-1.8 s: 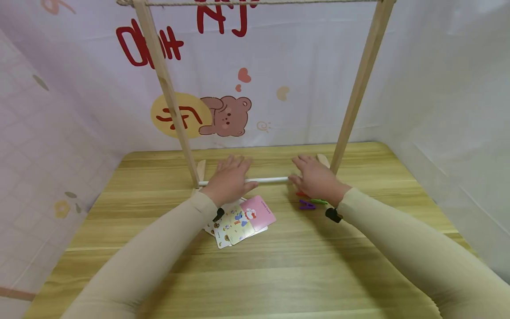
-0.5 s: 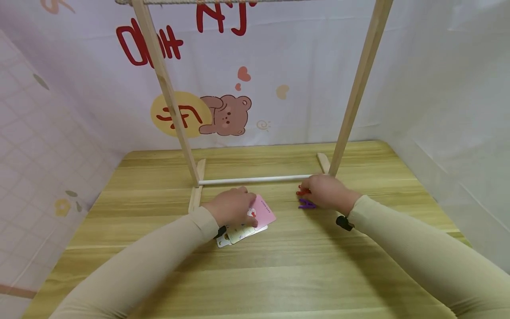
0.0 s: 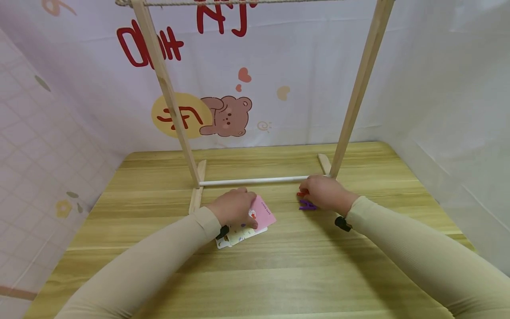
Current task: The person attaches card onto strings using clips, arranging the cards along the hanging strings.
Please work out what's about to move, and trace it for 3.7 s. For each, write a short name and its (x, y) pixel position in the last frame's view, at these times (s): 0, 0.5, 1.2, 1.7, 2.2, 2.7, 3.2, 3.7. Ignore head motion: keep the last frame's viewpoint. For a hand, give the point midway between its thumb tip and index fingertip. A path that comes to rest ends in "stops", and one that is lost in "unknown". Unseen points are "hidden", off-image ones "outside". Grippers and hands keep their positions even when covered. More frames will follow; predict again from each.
pink and yellow cartoon card: (250, 220) (252, 221) (252, 220) (251, 220) (251, 218) (249, 216) (247, 205) (242, 178)
red clothespin: (302, 193) (300, 194) (300, 194) (299, 194) (299, 187) (299, 174) (299, 161) (299, 145)
left hand: (255, 219) (258, 217) (259, 215) (259, 213) (258, 208) (257, 196) (255, 182) (242, 154)
right hand: (306, 199) (304, 199) (301, 199) (303, 198) (300, 191) (297, 176) (297, 165) (300, 146)

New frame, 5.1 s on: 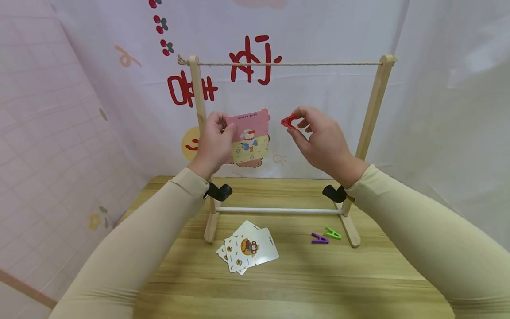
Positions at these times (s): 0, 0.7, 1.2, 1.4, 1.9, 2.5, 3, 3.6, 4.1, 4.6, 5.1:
pink and yellow cartoon card: (249, 137) (244, 117) (243, 110) (243, 107) (241, 104) (239, 98) stops
red clothespin: (288, 122) (277, 99) (266, 82) (262, 78) (254, 68) (251, 59) (249, 59) (246, 63) (245, 69) (245, 71) (245, 74)
left hand: (233, 122) (225, 103) (224, 92) (222, 89) (223, 86) (222, 80) (222, 77) (221, 76) (222, 79) (224, 82) (225, 82)
right hand: (292, 124) (281, 99) (268, 81) (264, 76) (256, 70) (252, 57) (248, 56) (245, 59) (246, 63) stops

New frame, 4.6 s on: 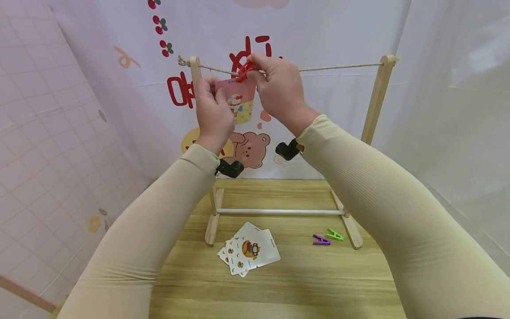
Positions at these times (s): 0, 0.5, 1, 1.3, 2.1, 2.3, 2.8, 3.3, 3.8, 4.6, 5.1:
red clothespin: (245, 72) (244, 75) (244, 73) (244, 72) (245, 65) (242, 62) stops
left hand: (223, 83) (225, 83) (224, 83) (224, 83) (224, 79) (222, 76) (220, 83) (247, 130) (263, 180) (265, 242) (262, 252)
right hand: (245, 65) (245, 68) (246, 66) (246, 64) (253, 63) (259, 71) (277, 116) (299, 157) (309, 192) (315, 231) (320, 243)

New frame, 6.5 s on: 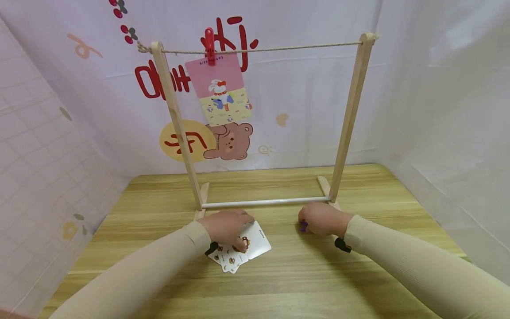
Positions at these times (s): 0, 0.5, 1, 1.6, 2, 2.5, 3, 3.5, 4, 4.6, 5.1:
white cartoon card: (243, 244) (242, 243) (242, 240) (244, 243) (244, 243) (244, 242) (244, 239) (243, 236) (242, 232) (243, 226) (245, 213)
purple clothespin: (304, 226) (304, 226) (304, 225) (304, 225) (304, 226) (303, 225) (303, 226) (303, 222) (302, 215) (298, 203) (298, 193)
left hand: (251, 237) (249, 238) (248, 237) (256, 238) (257, 235) (257, 234) (258, 226) (258, 215) (256, 211) (258, 205) (258, 195)
right hand: (308, 230) (307, 230) (306, 230) (307, 230) (307, 230) (307, 230) (306, 230) (306, 228) (304, 220) (298, 207) (299, 198)

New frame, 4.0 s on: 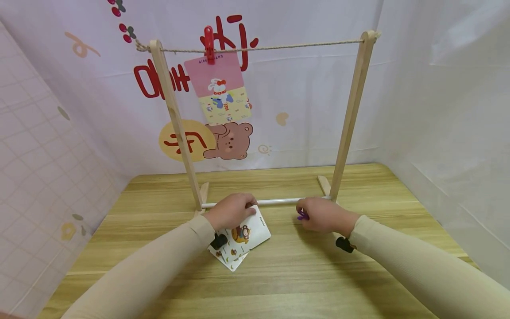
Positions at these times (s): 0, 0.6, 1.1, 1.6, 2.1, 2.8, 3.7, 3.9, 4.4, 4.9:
white cartoon card: (242, 233) (243, 226) (245, 213) (251, 200) (255, 186) (260, 168) (268, 147) (270, 142) (272, 130) (273, 117)
purple clothespin: (303, 215) (299, 203) (298, 193) (297, 187) (295, 179) (295, 164) (295, 143) (297, 138) (301, 121) (302, 109)
left hand: (257, 211) (258, 205) (258, 195) (259, 186) (261, 176) (262, 160) (266, 137) (267, 133) (269, 118) (267, 103)
right hand: (304, 220) (299, 207) (299, 198) (298, 192) (296, 184) (297, 169) (300, 147) (301, 142) (304, 124) (306, 110)

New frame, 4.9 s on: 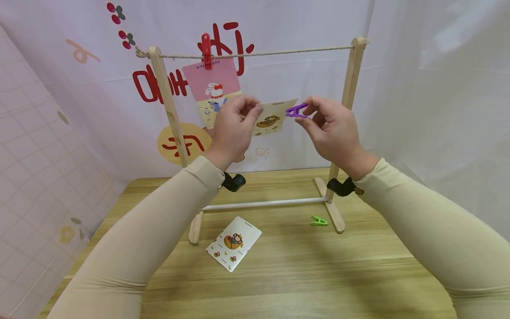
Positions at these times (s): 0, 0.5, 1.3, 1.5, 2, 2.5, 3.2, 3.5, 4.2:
white cartoon card: (269, 120) (267, 110) (265, 93) (264, 90) (261, 84) (259, 82) (257, 83) (256, 86) (256, 88)
purple clothespin: (296, 112) (295, 99) (290, 73) (288, 67) (283, 58) (278, 52) (272, 61) (271, 64) (270, 69)
left hand: (263, 106) (260, 97) (256, 77) (255, 73) (252, 67) (250, 65) (249, 68) (249, 70) (248, 73)
right hand: (300, 113) (297, 101) (292, 74) (291, 67) (284, 57) (279, 51) (272, 61) (270, 65) (268, 70)

